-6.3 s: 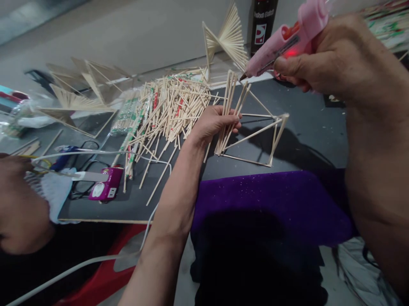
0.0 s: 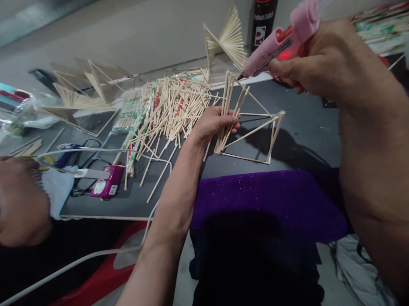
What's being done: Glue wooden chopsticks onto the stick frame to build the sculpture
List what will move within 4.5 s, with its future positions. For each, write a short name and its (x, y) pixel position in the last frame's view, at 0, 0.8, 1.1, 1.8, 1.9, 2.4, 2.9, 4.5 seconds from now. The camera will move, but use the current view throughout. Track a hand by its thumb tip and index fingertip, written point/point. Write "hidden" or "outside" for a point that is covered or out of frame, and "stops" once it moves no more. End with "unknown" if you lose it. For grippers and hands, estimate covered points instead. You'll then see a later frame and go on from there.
pink hot glue gun: (284, 43) (284, 41) (284, 41) (285, 39) (286, 38) (293, 14) (307, 19) (324, 4)
right hand: (271, 68)/(294, 81) (268, 64)/(290, 82) (269, 66)/(291, 82) (268, 65)/(289, 81) (271, 63)/(289, 81) (302, 15)/(299, 48) (308, 29)/(298, 44) outside/(308, 17)

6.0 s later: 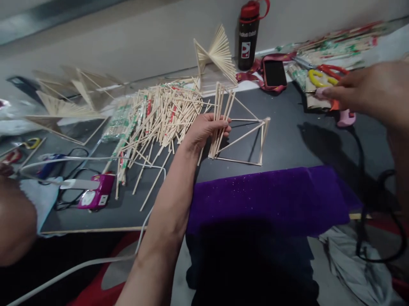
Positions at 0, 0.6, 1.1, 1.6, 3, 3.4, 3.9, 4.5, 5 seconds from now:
pink hot glue gun: (342, 102) (327, 99) stops
right hand: (317, 98)/(323, 104) (234, 87)/(234, 85) unknown

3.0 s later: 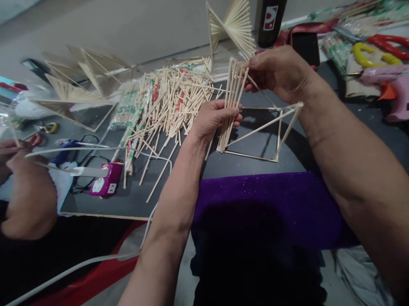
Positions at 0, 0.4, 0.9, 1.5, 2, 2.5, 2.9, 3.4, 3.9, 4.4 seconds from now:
right hand: (246, 67)/(243, 75) (247, 71)/(246, 81) (243, 71)/(246, 82) (242, 73)/(246, 81) (247, 53)/(243, 72) (239, 60)/(240, 70) (239, 60)/(240, 71) (243, 70)/(241, 80) stops

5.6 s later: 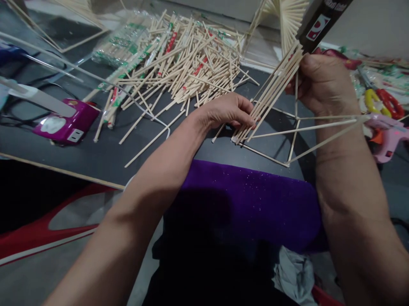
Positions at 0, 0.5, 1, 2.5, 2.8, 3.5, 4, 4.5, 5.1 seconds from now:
wooden chopstick: (275, 99) (269, 104) (256, 131) (256, 135) (261, 135) (259, 125) (314, 68) (322, 72) (304, 92)
left hand: (255, 128)/(253, 123) (259, 124)/(260, 122) (259, 123)/(258, 123) (257, 113)/(253, 113) (238, 131)/(226, 136) (234, 145)/(227, 148) (267, 116)/(256, 115) (270, 119)/(265, 108) (296, 102)/(287, 99)
right hand: (296, 64)/(289, 71) (295, 58)/(288, 70) (297, 49)/(287, 69) (308, 41)/(289, 69) (326, 28)/(302, 55) (322, 38)/(314, 55) outside/(370, 14) outside/(374, 7) (341, 18)/(338, 31)

